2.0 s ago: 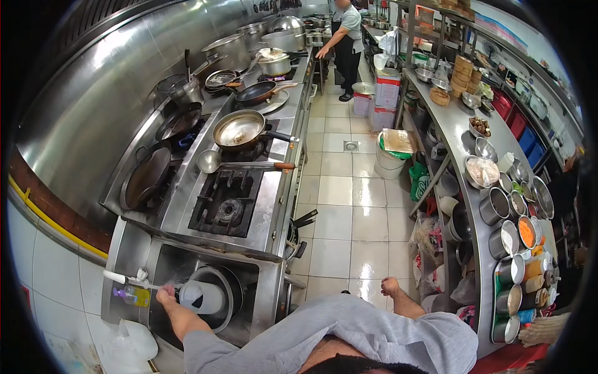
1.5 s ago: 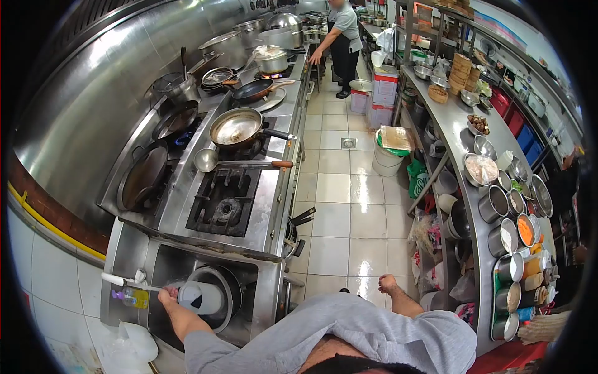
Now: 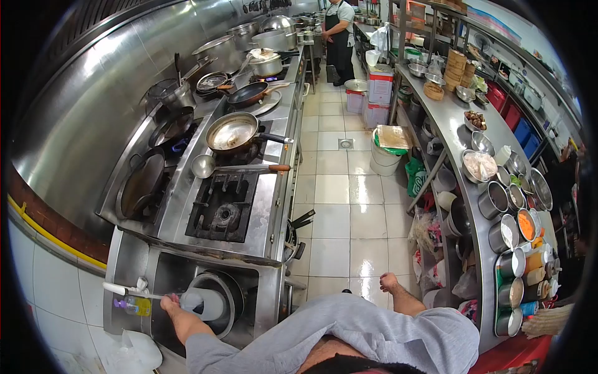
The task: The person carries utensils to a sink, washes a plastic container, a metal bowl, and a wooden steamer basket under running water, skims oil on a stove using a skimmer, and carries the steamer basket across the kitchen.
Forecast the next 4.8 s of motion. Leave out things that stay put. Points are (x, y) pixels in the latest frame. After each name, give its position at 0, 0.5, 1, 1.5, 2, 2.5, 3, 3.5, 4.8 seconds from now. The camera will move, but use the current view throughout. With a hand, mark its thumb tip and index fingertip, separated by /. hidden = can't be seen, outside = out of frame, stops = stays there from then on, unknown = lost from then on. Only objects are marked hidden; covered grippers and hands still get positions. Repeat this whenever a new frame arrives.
left hand: (165, 296)/(167, 295) (165, 298)/(167, 294) (167, 296)/(170, 295) (190, 294)/(194, 295) (198, 293)/(201, 295) (166, 316)/(166, 314) (158, 298)/(159, 295) (169, 295)/(171, 292) (175, 296)/(179, 294)
right hand: (381, 281)/(379, 279) (381, 281)/(380, 279) (381, 283)/(379, 281) (402, 266)/(398, 264) (413, 263)/(411, 263) (375, 254)/(372, 253) (255, 299)/(250, 295) (257, 288)/(251, 284) (256, 291)/(251, 286)

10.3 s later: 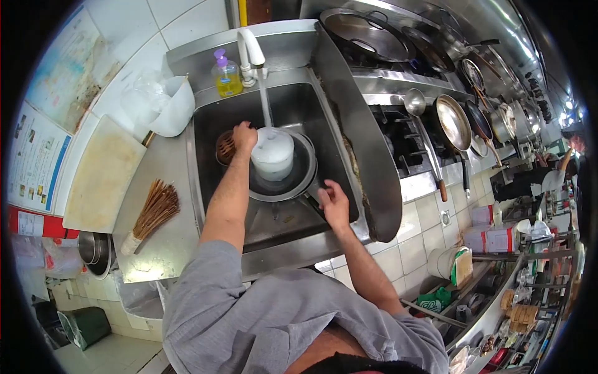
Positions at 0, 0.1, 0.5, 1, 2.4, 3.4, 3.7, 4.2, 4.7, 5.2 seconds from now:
white plastic container: (273, 154) (273, 154) (271, 151) (272, 140) (151, 153) stops
large metal bowl: (280, 168) (280, 168) (280, 168) (280, 168) (280, 168) (280, 168) (280, 168) (280, 168) (265, 163) (245, 149)
gray scouring cloth: hidden hidden hidden hidden hidden hidden (134, 136) (218, 110) (304, 162) (243, 173)
left hand: (251, 128)/(248, 122) (248, 142)/(239, 138) (258, 160)/(258, 163) (251, 153)/(256, 155) (272, 107)/(274, 107) (145, 150)/(144, 149) (135, 141)/(132, 141) (233, 132)/(225, 110) (243, 162)/(242, 161) (228, 151)/(222, 155)
right hand: (320, 190)/(325, 182) (303, 173)/(310, 165) (282, 150)/(287, 158) (287, 142)/(283, 147) (269, 75)/(273, 66) (245, 122)/(244, 124) (245, 128)/(243, 129) (211, 112)/(208, 110) (302, 163)/(302, 155) (237, 190)/(231, 173)

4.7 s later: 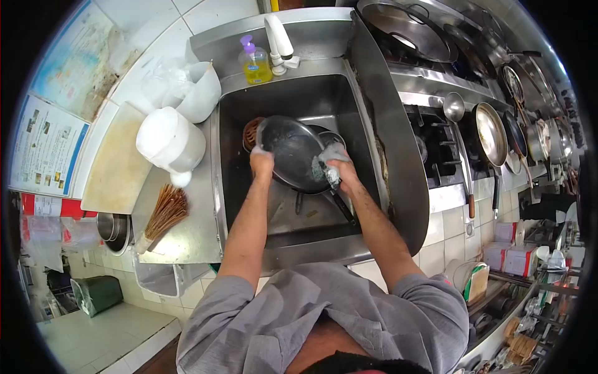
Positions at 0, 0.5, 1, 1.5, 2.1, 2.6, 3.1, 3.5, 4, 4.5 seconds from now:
large metal bowl: (293, 154) (277, 139) (289, 158) (282, 167) (287, 156) (285, 146) (277, 144) (293, 160) (288, 182) (309, 176)
gray scouring cloth: (332, 161) (264, 168) (240, 146) (247, 129) (301, 120) (248, 135) (256, 163) (258, 146) (274, 200) (301, 136)
left hand: (268, 154)/(267, 152) (250, 147)/(243, 150) (255, 174)/(253, 166) (250, 161)/(243, 150) (254, 176)/(254, 169) (252, 176)/(248, 162) (251, 153)/(242, 165) (261, 163)/(249, 174) (261, 168)/(255, 174) (281, 173)/(274, 173)
right hand: (329, 162)/(331, 152) (258, 186)/(253, 166) (253, 161)/(234, 156) (258, 143)/(246, 136) (279, 114)/(308, 101) (264, 146)/(246, 144) (258, 162)/(251, 159) (258, 158)/(257, 143) (281, 219)/(271, 199) (312, 154)/(301, 141)

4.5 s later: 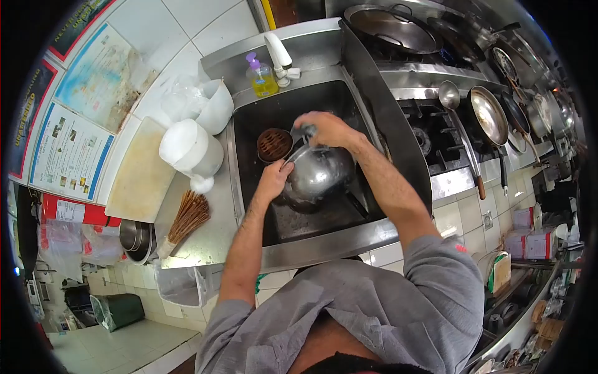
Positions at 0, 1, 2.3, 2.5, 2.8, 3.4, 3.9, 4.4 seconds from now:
large metal bowl: (319, 170) (290, 153) (282, 143) (290, 127) (309, 120) (322, 120) (322, 146) (297, 136)
gray scouring cloth: (307, 135) (295, 149) (184, 139) stops
left hand: (293, 167)/(287, 169) (282, 152)/(287, 153) (263, 123)/(273, 127) (271, 105)/(281, 110) (293, 97)/(298, 101) (302, 94)/(308, 95) (307, 106)/(309, 106) (315, 104)/(318, 109)
right hand: (318, 146)/(307, 136) (289, 161)/(288, 151) (260, 73)/(266, 67) (289, 71)/(295, 76) (289, 78)/(293, 71) (329, 139)/(332, 136) (340, 132)/(341, 126) (325, 136)/(324, 127)

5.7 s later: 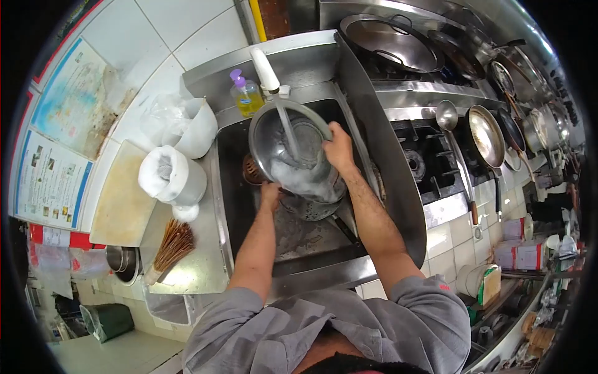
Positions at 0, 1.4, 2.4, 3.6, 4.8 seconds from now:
large metal bowl: (294, 150) (305, 152) (289, 165) (306, 156) (312, 148)
left hand: (281, 180)/(278, 178) (295, 118)/(291, 119) (300, 191)/(301, 179) (281, 147)/(273, 144) (295, 173)/(296, 172)
right hand: (331, 140)/(334, 131) (296, 130)/(294, 126) (327, 153)/(328, 151) (331, 151)/(338, 150) (334, 139)/(340, 129)

